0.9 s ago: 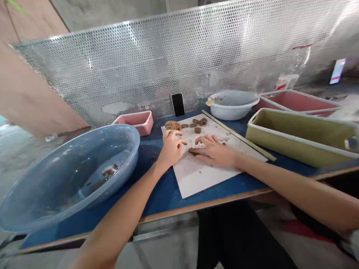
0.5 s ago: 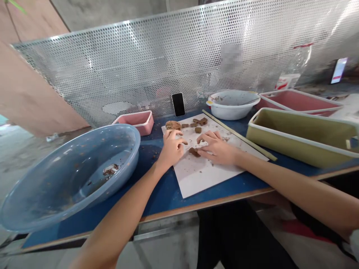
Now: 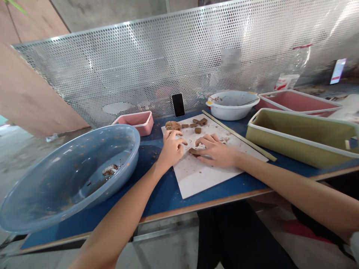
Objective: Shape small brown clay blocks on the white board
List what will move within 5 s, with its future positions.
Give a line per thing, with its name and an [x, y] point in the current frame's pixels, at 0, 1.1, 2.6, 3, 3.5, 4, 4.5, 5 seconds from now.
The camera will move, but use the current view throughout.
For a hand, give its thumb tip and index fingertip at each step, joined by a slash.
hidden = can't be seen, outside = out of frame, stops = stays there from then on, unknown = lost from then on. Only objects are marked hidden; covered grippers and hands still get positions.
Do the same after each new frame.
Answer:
right hand: [199, 156]/[192, 154] [200, 157]/[197, 159] [196, 157]/[189, 151] [195, 156]/[190, 151] [195, 150]/[190, 147] [195, 159]/[191, 147] [196, 157]/[192, 150] [195, 158]/[191, 151]

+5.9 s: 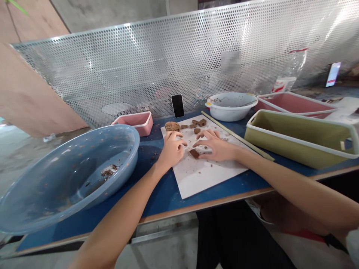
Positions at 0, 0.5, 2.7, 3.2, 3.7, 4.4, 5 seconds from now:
right hand: [197, 158]/[194, 149] [197, 157]/[195, 154] [198, 150]/[191, 145] [198, 151]/[191, 145] [197, 158]/[192, 149] [200, 153]/[197, 153] [200, 160]/[195, 158]

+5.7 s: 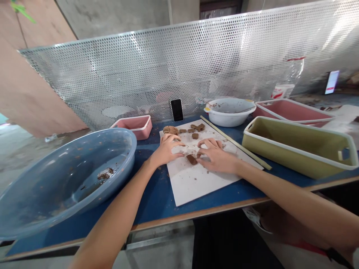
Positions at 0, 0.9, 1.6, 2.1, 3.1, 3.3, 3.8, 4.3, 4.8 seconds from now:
small brown clay block: [192, 159] [192, 158] [192, 158] [193, 157] [200, 153] [200, 152] [199, 154] [195, 157] [192, 158]
left hand: [185, 155]/[185, 147] [177, 148]/[182, 145] [187, 157]/[188, 150] [190, 167]/[189, 150] [198, 159]/[195, 143] [198, 158]/[197, 148] [197, 157]/[195, 150] [192, 161]/[190, 158] [183, 150]/[185, 149]
right hand: [197, 159]/[199, 160] [190, 159]/[196, 158] [192, 160]/[198, 161] [193, 161]/[201, 161] [197, 150]/[206, 153] [196, 150]/[206, 153] [194, 149]/[206, 155] [193, 155]/[205, 155] [196, 163]/[193, 158]

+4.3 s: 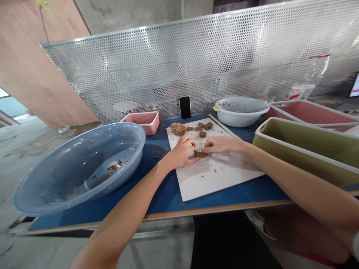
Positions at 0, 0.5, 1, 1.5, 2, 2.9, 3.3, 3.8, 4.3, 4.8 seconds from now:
left hand: [199, 158]/[197, 156] [190, 147]/[191, 146] [188, 146]/[192, 146] [181, 141]/[184, 131] [170, 138]/[170, 129] stops
right hand: [200, 152]/[212, 154] [203, 161]/[199, 156] [201, 168]/[197, 159] [200, 153]/[199, 152] [177, 129]/[178, 125] [171, 127]/[171, 126] [171, 126]/[173, 124] [169, 125]/[173, 119] [169, 126]/[173, 123] [169, 127]/[170, 126]

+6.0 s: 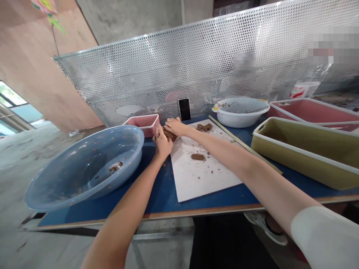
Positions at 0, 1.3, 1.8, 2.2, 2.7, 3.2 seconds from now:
left hand: [168, 139]/[161, 124] [168, 139]/[159, 126] [169, 139]/[161, 126] [168, 139]/[160, 127] [167, 139]/[163, 128] [159, 133]/[169, 131]
right hand: [165, 128]/[167, 130] [184, 134]/[181, 136] [275, 115]/[299, 125] unknown

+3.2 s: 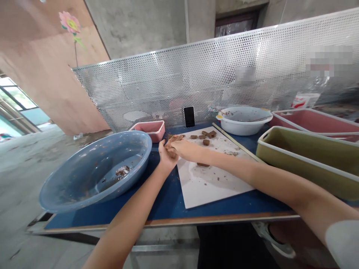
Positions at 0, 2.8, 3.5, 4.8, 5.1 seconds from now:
small handful of brown clay: [171, 151] [181, 159] [172, 154] [179, 158] [179, 158]
left hand: [166, 139]/[176, 136] [174, 137]/[185, 131] [168, 136]/[177, 131] unknown
right hand: [171, 149]/[173, 154] [163, 141]/[159, 122] [166, 143]/[161, 127] [166, 139]/[164, 123] [166, 139]/[164, 124]

